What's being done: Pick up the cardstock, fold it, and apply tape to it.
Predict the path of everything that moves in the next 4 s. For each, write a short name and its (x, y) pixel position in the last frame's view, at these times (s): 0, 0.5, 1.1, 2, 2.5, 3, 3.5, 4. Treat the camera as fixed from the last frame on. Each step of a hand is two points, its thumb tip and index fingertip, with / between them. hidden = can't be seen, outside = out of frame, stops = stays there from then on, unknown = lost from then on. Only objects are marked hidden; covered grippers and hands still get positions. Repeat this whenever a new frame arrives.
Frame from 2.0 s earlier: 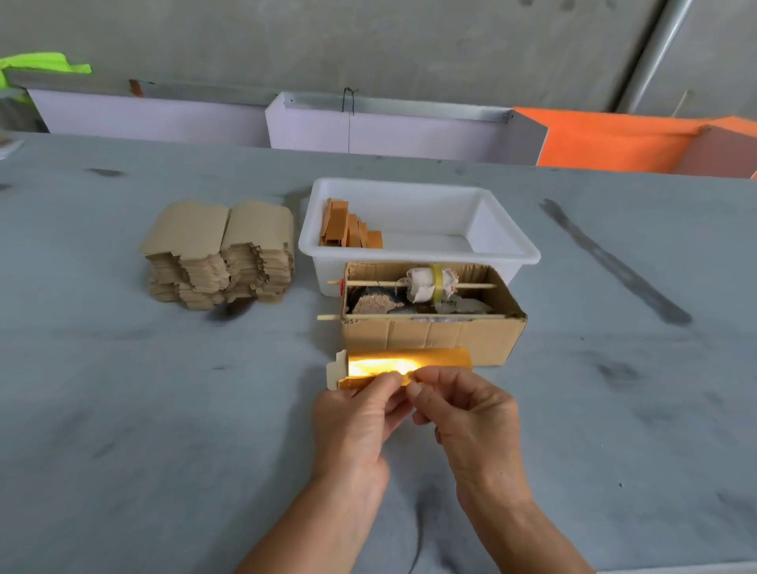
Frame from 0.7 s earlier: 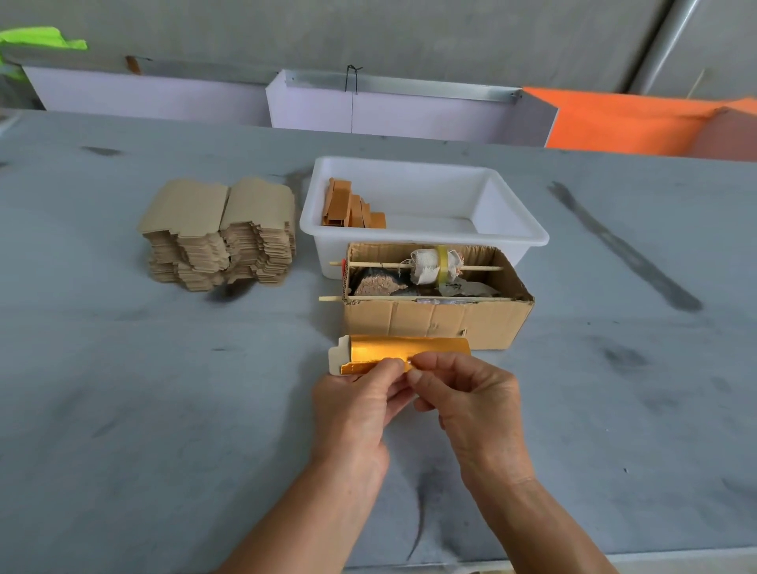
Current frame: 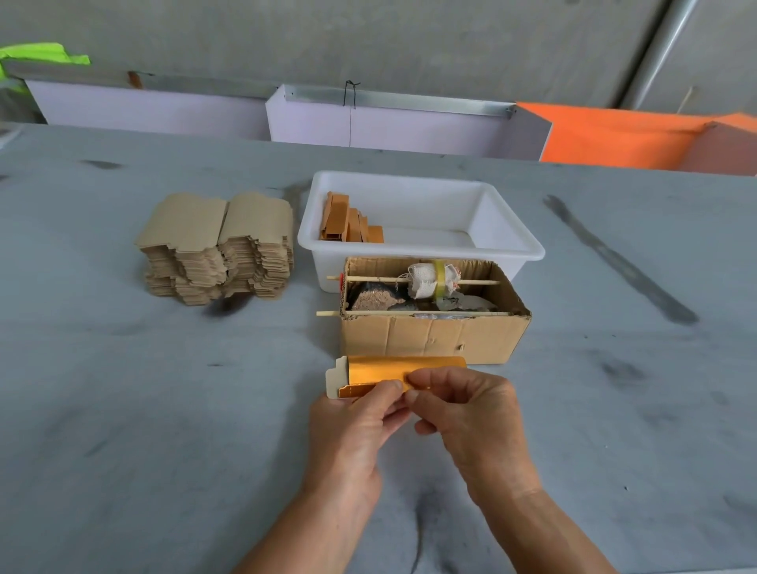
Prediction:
shiny gold cardstock sleeve: (400, 372) (398, 367) (398, 361) (402, 356) (406, 361) (406, 365) (422, 368) (425, 366)
left hand: (399, 385)/(402, 384) (408, 372)/(404, 375) (400, 357)/(389, 359) (405, 350)/(384, 352) (404, 355)/(384, 360) (403, 360)/(391, 358) (400, 369)/(386, 371) (390, 374)/(384, 379)
right hand: (400, 393)/(406, 382) (403, 393)/(400, 381) (396, 387)/(428, 374) (406, 378)/(400, 399) (404, 379)/(407, 401) (404, 385)/(414, 409) (417, 377)/(432, 391) (434, 363)/(432, 383)

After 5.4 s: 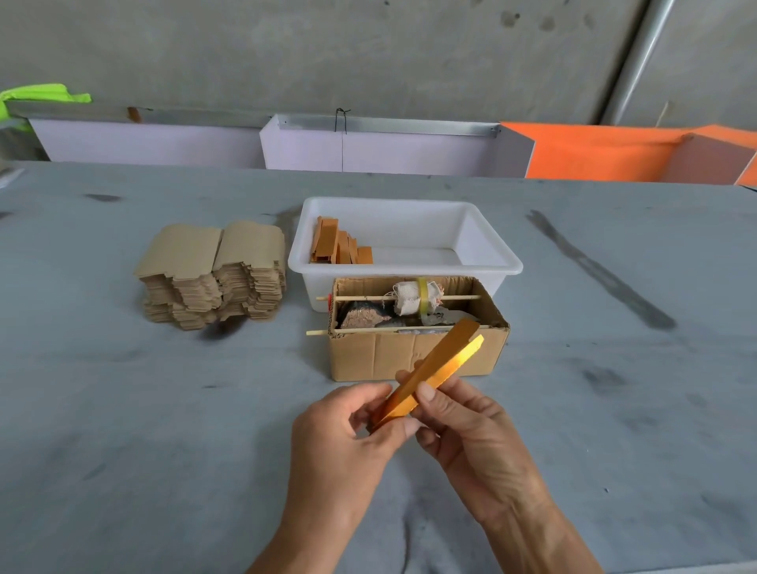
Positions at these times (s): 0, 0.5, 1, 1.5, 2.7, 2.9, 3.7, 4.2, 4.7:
shiny gold cardstock sleeve: (425, 376) (432, 378) (433, 381) (431, 377) (368, 355) (349, 328) (344, 242) (332, 221) (322, 231)
left hand: (419, 418)/(407, 387) (416, 421)/(406, 395) (415, 423)/(408, 386) (417, 405)/(387, 369) (358, 352)/(359, 362) (336, 333)/(340, 332) (333, 255)/(323, 242) (295, 241)/(306, 229) (319, 239)/(326, 248)
right hand: (417, 396)/(403, 378) (432, 385)/(416, 360) (452, 372)/(435, 352) (454, 362)/(432, 344) (363, 374)/(367, 377) (352, 336)/(352, 335) (350, 251)/(350, 248) (342, 229)/(341, 220) (333, 231)/(336, 228)

